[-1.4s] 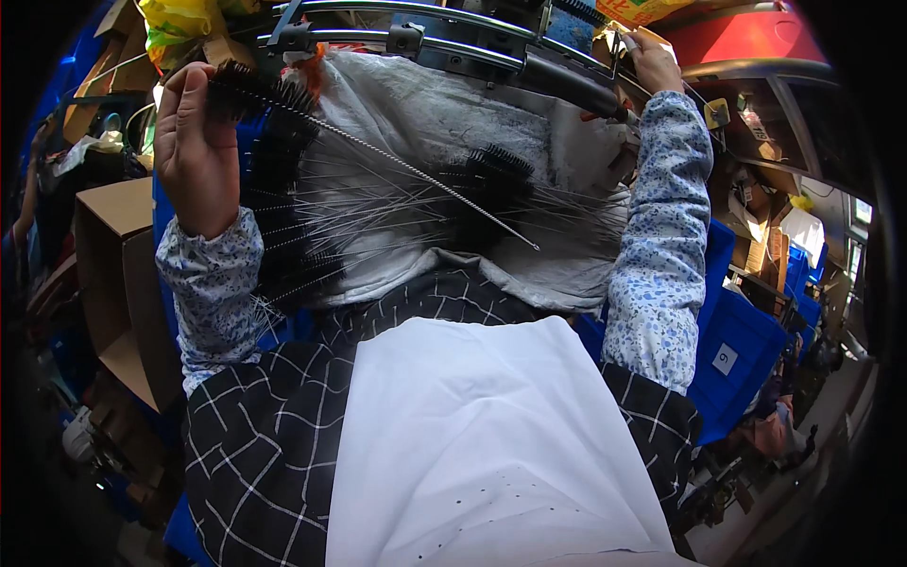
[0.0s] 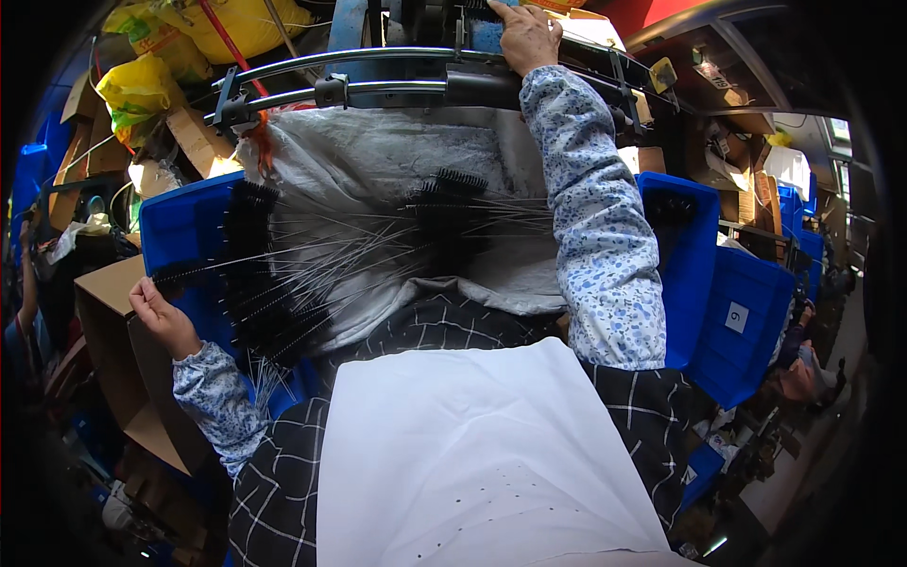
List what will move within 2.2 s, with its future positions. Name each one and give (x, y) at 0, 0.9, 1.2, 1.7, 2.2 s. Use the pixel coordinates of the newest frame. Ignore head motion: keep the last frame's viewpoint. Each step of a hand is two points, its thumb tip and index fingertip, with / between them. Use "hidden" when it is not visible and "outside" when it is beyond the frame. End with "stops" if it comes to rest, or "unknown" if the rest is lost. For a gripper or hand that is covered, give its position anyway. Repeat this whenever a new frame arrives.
black bottle brush with twisted wire handle: (255, 258) (213, 278) (238, 261) (246, 237) (376, 172)
black bottle brush with twisted wire handle: (483, 9) (459, 7) (428, 3) (510, 14) (506, 143)
left hand: (146, 284)/(152, 280) (94, 295)/(82, 301) (107, 275)/(99, 254) (108, 264)/(106, 248) (217, 158)/(235, 142)
right hand: (508, 21)/(498, 2) (483, 31)/(495, 10) (446, 27)/(458, 9) (529, 29)/(539, 18) (553, 119)/(543, 86)

